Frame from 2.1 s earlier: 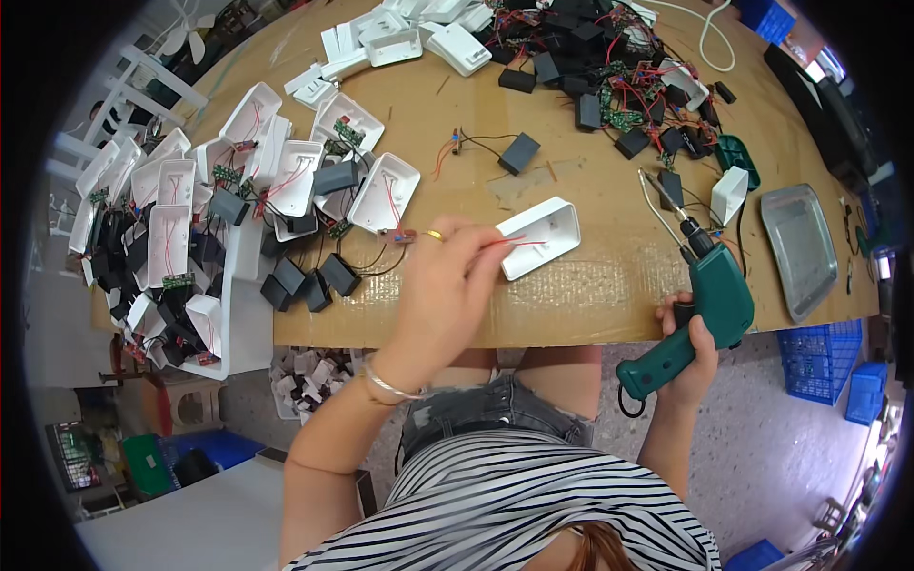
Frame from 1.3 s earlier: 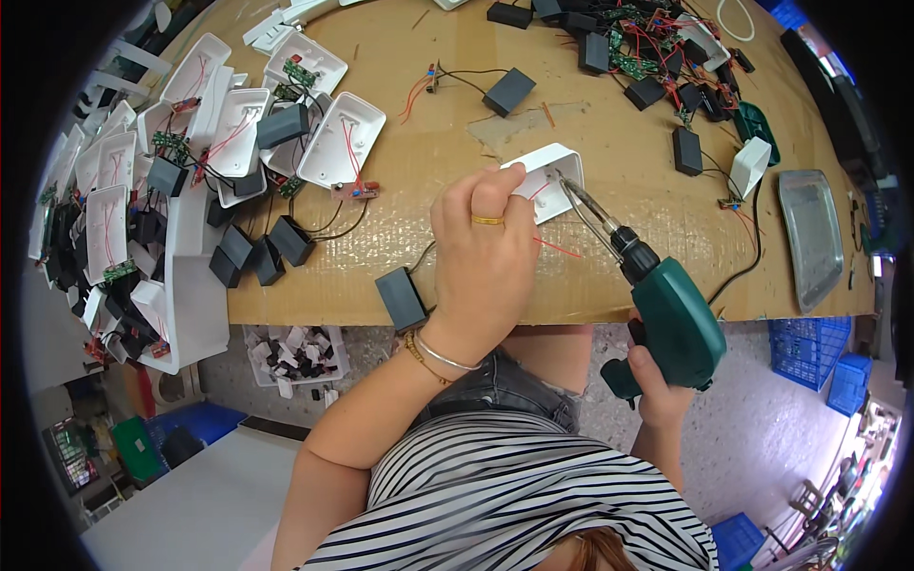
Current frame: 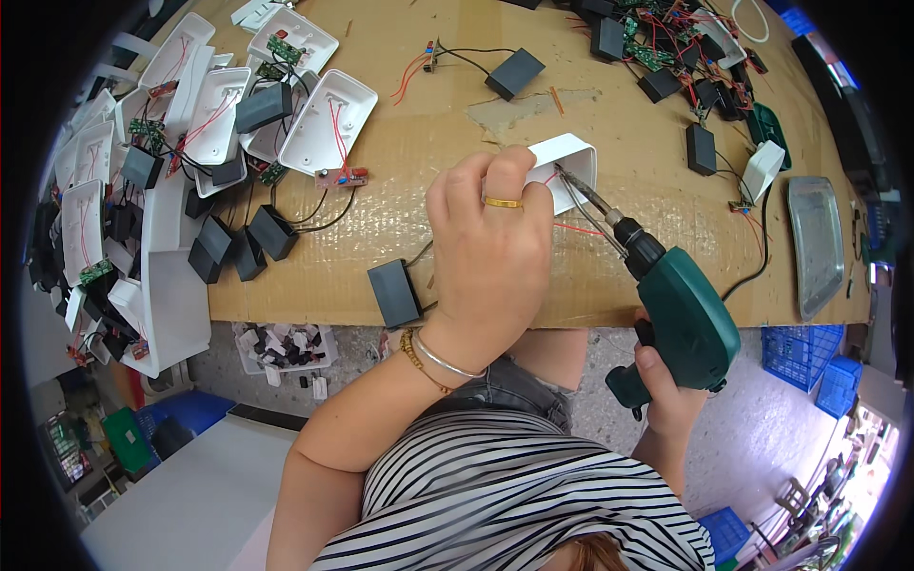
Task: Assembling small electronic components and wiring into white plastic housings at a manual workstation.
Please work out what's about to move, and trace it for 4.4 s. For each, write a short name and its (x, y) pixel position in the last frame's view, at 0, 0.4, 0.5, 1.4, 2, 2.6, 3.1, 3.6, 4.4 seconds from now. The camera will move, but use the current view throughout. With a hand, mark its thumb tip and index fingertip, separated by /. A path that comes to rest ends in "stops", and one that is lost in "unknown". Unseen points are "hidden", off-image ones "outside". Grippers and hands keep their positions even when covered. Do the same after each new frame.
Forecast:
green soldering gun: (683, 310) (684, 308) (684, 308) (691, 308) (689, 303) (695, 312) (709, 329) (715, 329) (706, 325)
left hand: (536, 214)/(524, 201) (535, 216)/(527, 202) (535, 215)/(526, 201) (537, 214)/(526, 201) (538, 212)/(525, 196) (535, 214)/(523, 201) (530, 214)/(523, 194) (555, 243)/(546, 222) (543, 199)/(537, 183)
right hand: (640, 355)/(665, 299) (641, 351)/(659, 307) (640, 352)/(656, 310) (651, 351)/(672, 296) (646, 345)/(665, 300) (651, 353)/(674, 296) (665, 363)/(678, 307) (671, 365)/(688, 302) (663, 363)/(678, 305)

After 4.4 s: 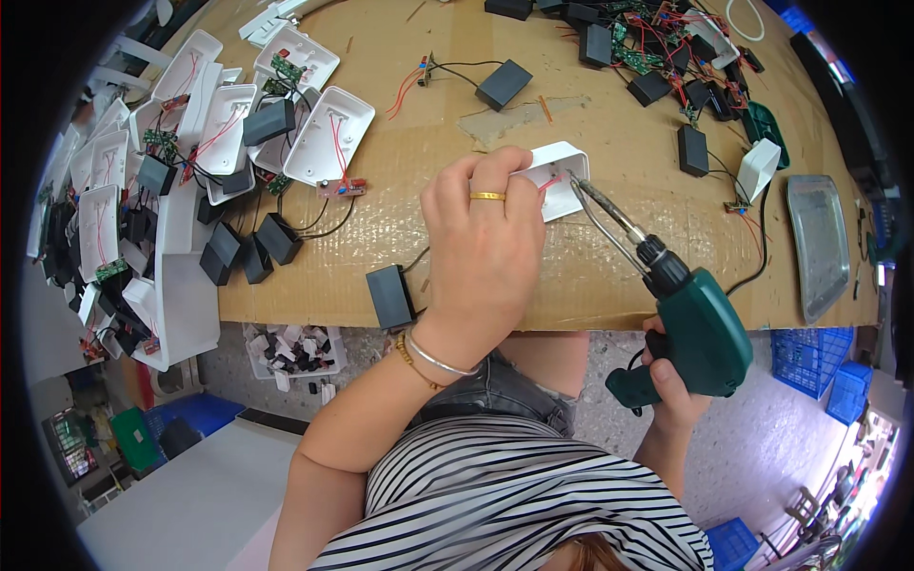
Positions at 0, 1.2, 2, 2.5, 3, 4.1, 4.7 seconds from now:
green soldering gun: (700, 327) (685, 310) (685, 308) (686, 307) (687, 306) (683, 311) (692, 323)
right hand: (656, 366)/(672, 308) (640, 353)/(667, 298) (641, 349)/(667, 295) unknown

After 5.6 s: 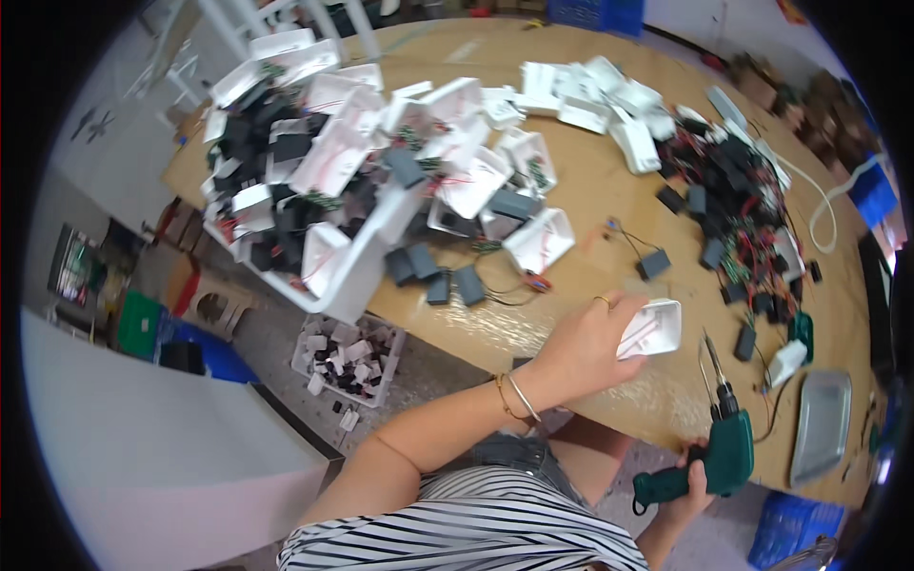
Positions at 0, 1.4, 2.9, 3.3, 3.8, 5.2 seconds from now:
green soldering gun: (727, 447) (761, 401) (752, 400) (754, 396) (752, 389) (761, 373)
bunch of empty white housings: (586, 103) (586, 103) (618, 155) (631, 144) stops
white housing with wired circuit board: hidden (515, 161) (515, 161) (551, 136) (549, 77) hidden
left hand: (632, 357)/(635, 294) (451, 89)/(439, 100) (570, 130)/(567, 130) (560, 126)/(562, 123) (537, 50)/(543, 48) (451, 60)/(440, 44)
right hand: (698, 465)/(709, 438) (756, 436)/(737, 418) (751, 423)/(732, 405) (750, 419)/(733, 400) (747, 408)/(731, 388) (742, 456)/(728, 418)

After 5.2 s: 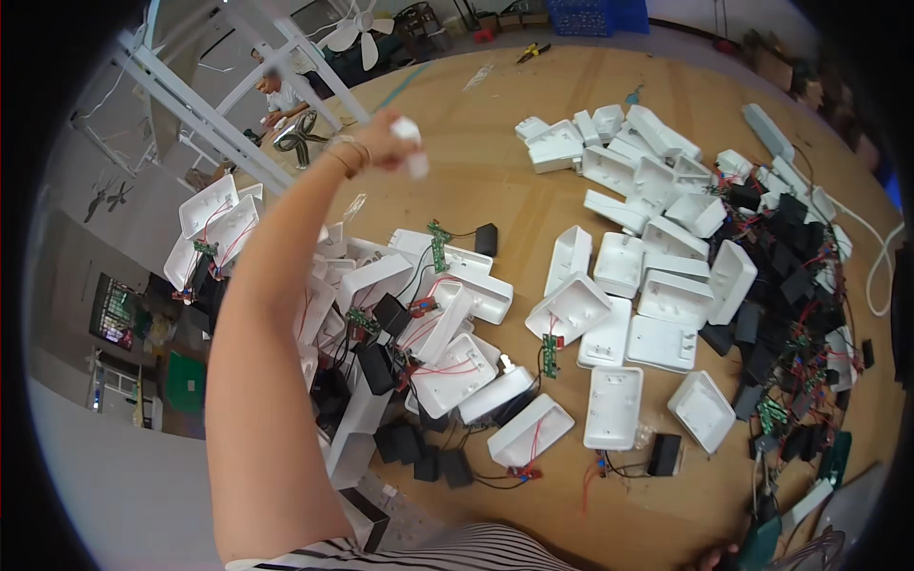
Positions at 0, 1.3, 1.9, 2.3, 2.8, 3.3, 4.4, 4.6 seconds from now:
green soldering gun: (760, 540) (758, 559) (756, 562) (755, 563) (753, 564) outside outside outside
white plastic housing: (410, 147) (591, 552) stops
black capacitor with circuit board and red wires: (664, 454) (664, 454) (659, 440) (653, 435) (530, 480) outside outside outside
left hand: (417, 151)/(404, 127) (607, 504)/(623, 498) (598, 466)/(601, 462) (605, 437)/(616, 424) (546, 472)/(587, 454) outside outside outside
right hand: outside outside/(739, 549) outside/(736, 551) unknown

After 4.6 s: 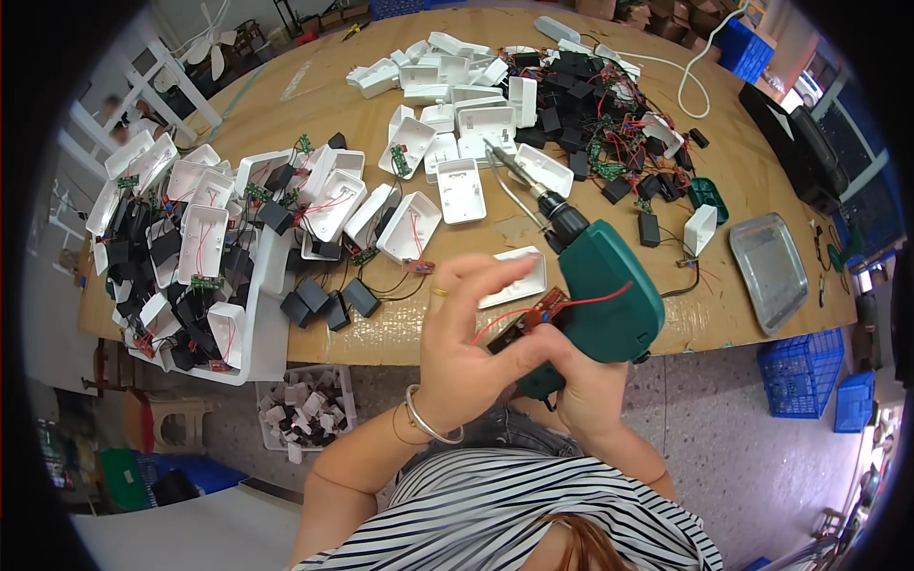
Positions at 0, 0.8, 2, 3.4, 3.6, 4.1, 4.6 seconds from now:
green soldering gun: (606, 285) (663, 310) (632, 367) (630, 360) (632, 358) (638, 364) (640, 366)
black capacitor with circuit board and red wires: (531, 320) (475, 359) (420, 344) stops
left hand: (539, 314)/(530, 266) (476, 296)/(477, 289) (514, 295)/(509, 288) (517, 297)/(512, 291) unknown
right hand: (544, 330)/(552, 303) (591, 339)/(614, 302) (596, 395)/(613, 357) (594, 394)/(605, 362) (597, 389)/(608, 363) (598, 394)/(616, 360) (603, 394)/(619, 363)

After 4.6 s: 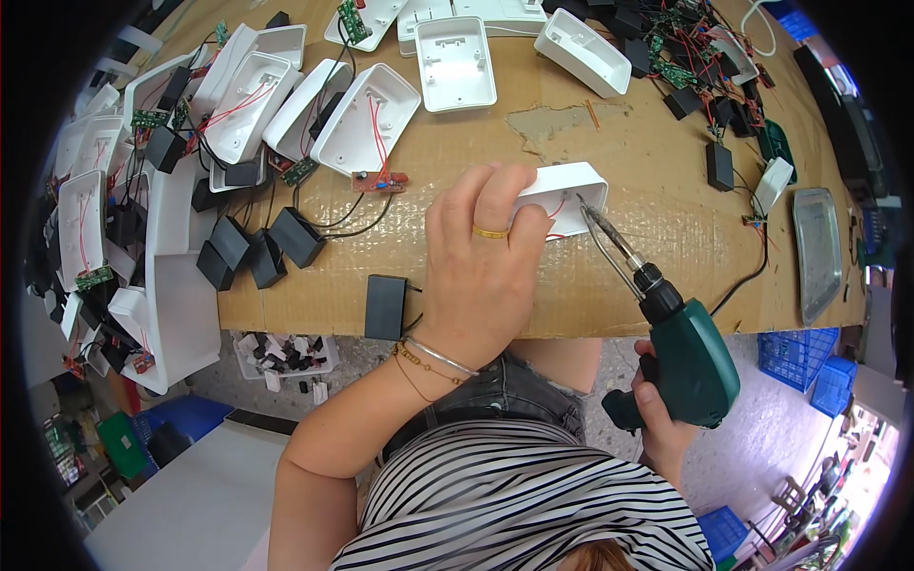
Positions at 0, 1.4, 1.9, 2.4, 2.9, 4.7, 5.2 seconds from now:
green soldering gun: (691, 355) (684, 350) (679, 349) (686, 350) (690, 355) (701, 389) (700, 382)
black capacitor with circuit board and red wires: (384, 307) (385, 307) (383, 308) (385, 308) (385, 308) (402, 297) (402, 297)
left hand: (537, 234)/(529, 222) (531, 237)/(530, 227) (527, 236)/(526, 229) (527, 236)/(526, 226) (527, 235)/(525, 225) (565, 219)/(556, 211) (572, 208)/(562, 202)
right hand: (641, 386)/(662, 338) (630, 385)/(653, 334) (628, 384)/(648, 335) (631, 382)/(655, 332) (639, 383)/(657, 336) (650, 415)/(668, 362) (647, 407)/(669, 356)

